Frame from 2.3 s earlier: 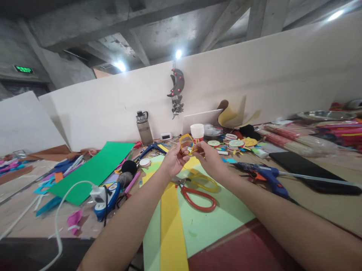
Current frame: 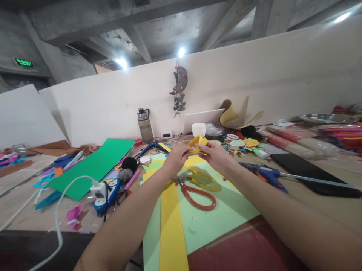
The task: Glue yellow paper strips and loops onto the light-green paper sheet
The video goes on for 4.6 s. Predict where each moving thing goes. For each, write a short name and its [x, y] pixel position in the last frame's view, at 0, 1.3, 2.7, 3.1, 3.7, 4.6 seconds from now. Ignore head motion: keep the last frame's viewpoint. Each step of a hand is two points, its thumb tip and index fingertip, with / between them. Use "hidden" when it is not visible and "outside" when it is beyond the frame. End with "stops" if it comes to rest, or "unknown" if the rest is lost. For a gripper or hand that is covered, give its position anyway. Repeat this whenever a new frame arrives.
narrow yellow paper strip: [196, 141] [186, 149] [159, 135] [164, 138] [182, 138] [190, 141]
narrow yellow paper strip: hidden [190, 163] [181, 160] [189, 130] [187, 137] [200, 149]
left hand: [192, 154]/[194, 152] [184, 149]/[185, 152] [162, 143]/[163, 143] [173, 147]/[172, 145] [189, 145]/[190, 148] [193, 149]/[201, 153]
right hand: [198, 145]/[199, 144] [197, 146]/[202, 148] [192, 164]/[195, 166] [191, 152]/[193, 152] [189, 150]/[192, 157] [198, 141]/[200, 143]

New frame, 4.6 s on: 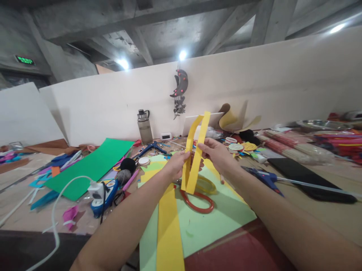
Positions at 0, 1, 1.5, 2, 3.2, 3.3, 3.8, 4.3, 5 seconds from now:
narrow yellow paper strip: [189, 143] [199, 155] [200, 156] [199, 158] [199, 151] [198, 150] [198, 154] [193, 143] [192, 148]
narrow yellow paper strip: [199, 152] [204, 150] [204, 153] [204, 153] [202, 149] [202, 148] [201, 151] [196, 142] [192, 151]
left hand: [192, 151]/[200, 156] [203, 159]/[206, 168] [206, 163]/[207, 169] [204, 159]/[207, 168] [194, 159]/[194, 167] [193, 157]/[193, 166] [195, 162]/[195, 170] [184, 151]/[185, 158] [204, 155]/[200, 157]
right hand: [197, 144]/[199, 146] [213, 132]/[220, 119] [216, 129]/[212, 132] [218, 128]/[216, 130] [223, 127]/[219, 129] [223, 127]/[220, 129] [223, 127]/[220, 130] [210, 134]/[207, 133] [201, 151]/[189, 147]

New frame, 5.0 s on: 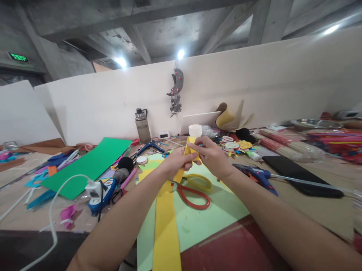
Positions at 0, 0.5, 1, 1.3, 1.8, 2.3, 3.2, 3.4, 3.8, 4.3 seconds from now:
narrow yellow paper strip: [189, 147] [190, 139] [189, 140] [188, 142] [190, 140] [189, 140] [188, 146] [174, 158] [163, 180] [161, 177]
narrow yellow paper strip: [189, 150] [191, 137] [191, 138] [191, 140] [192, 138] [190, 137] [191, 146] [180, 150] [175, 174] [171, 171]
left hand: [201, 153]/[197, 156] [196, 152]/[194, 156] [179, 138]/[191, 153] [181, 140]/[192, 151] [184, 142]/[192, 149] [184, 141]/[192, 149] [191, 147]/[195, 144] [188, 148]/[188, 151] [184, 153]/[183, 154] [180, 157]/[176, 156]
right hand: [198, 149]/[186, 145] [191, 151]/[191, 148] [190, 148]/[193, 146] [188, 152]/[188, 149] [193, 146]/[194, 144] [195, 143]/[196, 143] [194, 144]/[193, 143] [201, 135]/[199, 138] [193, 142]/[194, 144] [189, 151]/[189, 152]

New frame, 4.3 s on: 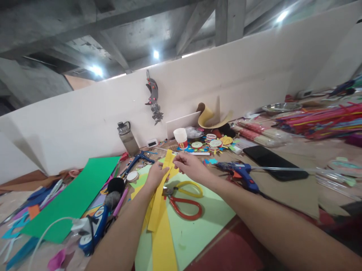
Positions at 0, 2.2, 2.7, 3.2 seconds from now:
narrow yellow paper strip: [155, 192] [159, 198] [159, 198] hidden
narrow yellow paper strip: [160, 190] [167, 194] [167, 204] [168, 198]
blue hot glue gun: [240, 172] [241, 151] [239, 148] [193, 146]
left hand: [170, 167]/[166, 166] [175, 173]/[174, 170] [189, 167]/[190, 168] [181, 178]/[181, 174]
right hand: [175, 163]/[175, 164] [239, 160]/[242, 158] [234, 159]/[236, 157] [191, 155]/[191, 149]

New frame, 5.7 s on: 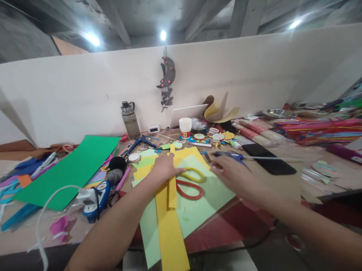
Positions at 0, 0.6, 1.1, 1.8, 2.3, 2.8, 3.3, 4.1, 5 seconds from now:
narrow yellow paper strip: hidden [171, 162] [162, 156] [157, 161] [158, 151] [154, 145] [150, 149] [160, 149] [160, 149]
narrow yellow paper strip: [172, 181] [165, 179] [160, 177] [160, 177] [160, 177] [160, 177] [160, 177] [171, 170] [167, 172]
wide yellow paper strip: [169, 222] [169, 222] [169, 222] [169, 222] [175, 194] [183, 179] [190, 183] [186, 186] [186, 186]
red-handled scissors: [187, 189] [183, 185] [189, 181] [198, 175] [189, 162] [188, 162] [191, 156] stops
yellow-handled scissors: [191, 175] [186, 172] [195, 171] [209, 171] [201, 160] [197, 150] stops
light-green paper sheet: [187, 203] [187, 203] [187, 203] [180, 194] [176, 170] [169, 166] [179, 167] stops
large yellow paper sheet: [191, 153] [191, 153] [191, 153] [191, 153] [153, 198] [163, 195] [171, 190] stops
left hand: [186, 169]/[174, 157] [179, 163]/[176, 151] [168, 158]/[165, 156] [158, 166]/[159, 159] [160, 154]/[162, 150] [157, 147]/[158, 146] [155, 150]/[153, 152] [175, 162]/[168, 172] [171, 161]/[166, 167]
right hand: [212, 169]/[212, 168] [192, 184]/[187, 174] unknown

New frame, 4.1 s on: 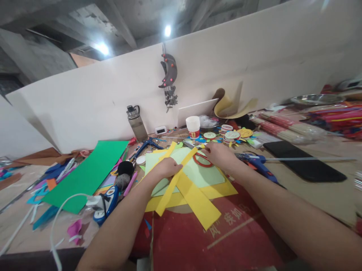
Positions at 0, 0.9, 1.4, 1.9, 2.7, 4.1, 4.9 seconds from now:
narrow yellow paper strip: [178, 175] [173, 177] [164, 178] [166, 184] [161, 187] [160, 189] [169, 184]
blue hot glue gun: [255, 162] [259, 158] [225, 137] [195, 149] [194, 155] [195, 151] [200, 143]
left hand: [182, 166]/[175, 176] [178, 165]/[173, 171] [172, 167]/[167, 170] [172, 169]/[167, 175] [171, 168]/[166, 175] [174, 167]/[166, 175] [177, 163]/[176, 169]
right hand: [203, 148]/[207, 154] [261, 162]/[268, 169] [218, 147]/[221, 139] [194, 155]/[195, 154] [195, 161]/[194, 155] [197, 157]/[197, 154] [199, 149]/[198, 144]

